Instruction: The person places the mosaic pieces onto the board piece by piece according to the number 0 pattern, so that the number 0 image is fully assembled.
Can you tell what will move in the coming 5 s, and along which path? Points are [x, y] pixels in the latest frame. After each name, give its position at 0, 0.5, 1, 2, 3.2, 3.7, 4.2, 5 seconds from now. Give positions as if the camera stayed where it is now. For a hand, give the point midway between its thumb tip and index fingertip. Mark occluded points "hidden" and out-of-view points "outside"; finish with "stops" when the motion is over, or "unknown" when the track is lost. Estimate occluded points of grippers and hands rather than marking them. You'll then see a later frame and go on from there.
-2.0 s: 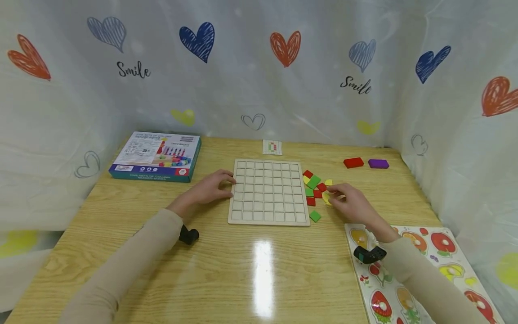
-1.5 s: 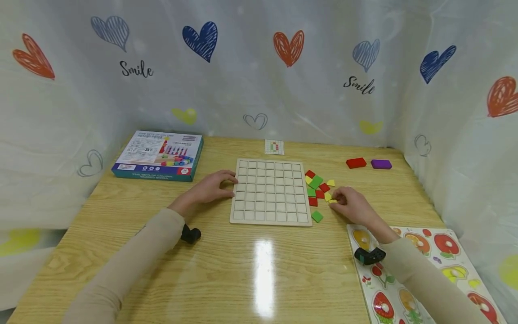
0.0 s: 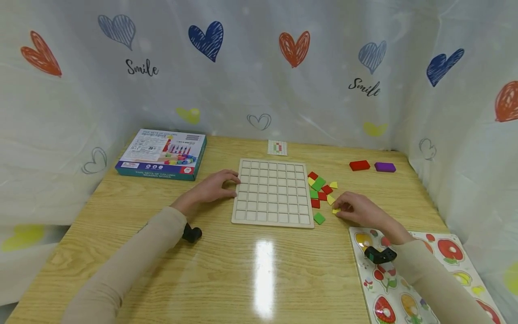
yellow triangle mosaic piece: [336, 212] [331, 203] [279, 177] [263, 173] stops
right hand: [334, 212] [329, 204] [278, 178] [261, 172] [264, 170] [298, 171] [332, 192] [328, 202]

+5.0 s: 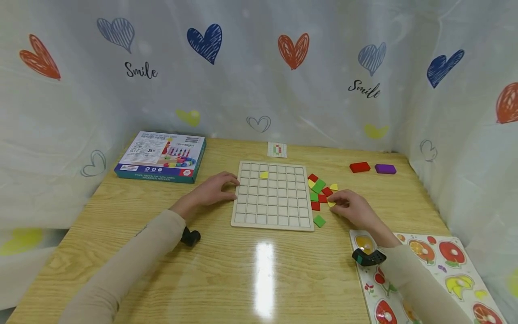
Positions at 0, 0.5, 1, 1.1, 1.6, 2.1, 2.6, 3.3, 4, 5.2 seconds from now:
yellow triangle mosaic piece: [331, 204] [334, 204] [337, 207] [337, 208] [338, 208] [331, 195] [300, 180] [280, 176] stops
right hand: [328, 205] [330, 206] [334, 208] [335, 208] [335, 209] [328, 197] [296, 181] [278, 174] [278, 175] [294, 176]

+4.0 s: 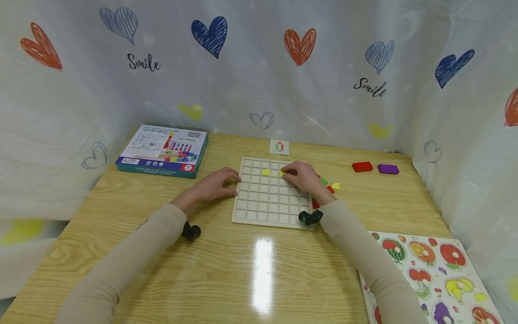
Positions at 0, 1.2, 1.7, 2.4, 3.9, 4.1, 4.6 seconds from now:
right hand: [280, 173] [296, 174] [332, 200] [328, 200] [325, 202] [325, 202] [330, 196]

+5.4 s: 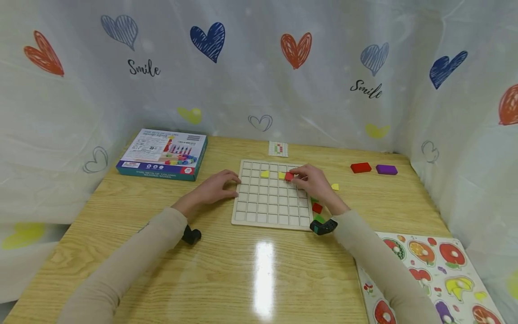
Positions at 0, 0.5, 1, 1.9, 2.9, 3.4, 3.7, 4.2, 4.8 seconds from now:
red square mosaic piece: [289, 177] [274, 175] stops
right hand: [289, 177] [274, 173] [273, 173] [275, 173] [334, 196] [327, 191] [329, 192] [332, 198] [332, 197]

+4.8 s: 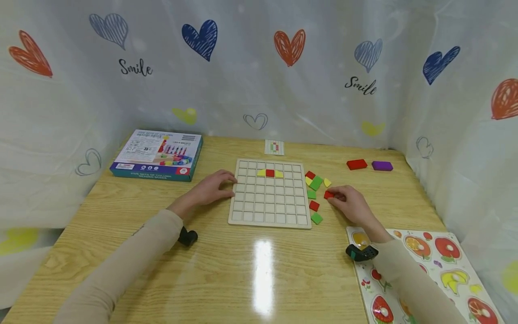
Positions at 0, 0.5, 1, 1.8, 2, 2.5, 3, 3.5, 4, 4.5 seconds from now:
red square mosaic piece: [329, 195] [316, 188] [289, 183] [279, 181] stops
right hand: [328, 195] [314, 189] [288, 182] [279, 180] [279, 181] [278, 182] [281, 179] [311, 186] [315, 204] [313, 204]

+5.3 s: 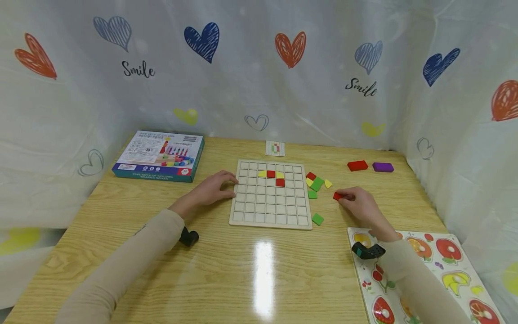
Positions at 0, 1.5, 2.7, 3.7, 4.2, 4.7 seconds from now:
red square mosaic piece: [338, 196] [287, 191] [280, 191] stops
right hand: [337, 197] [288, 190] [280, 191] [314, 177] [316, 174] [315, 172]

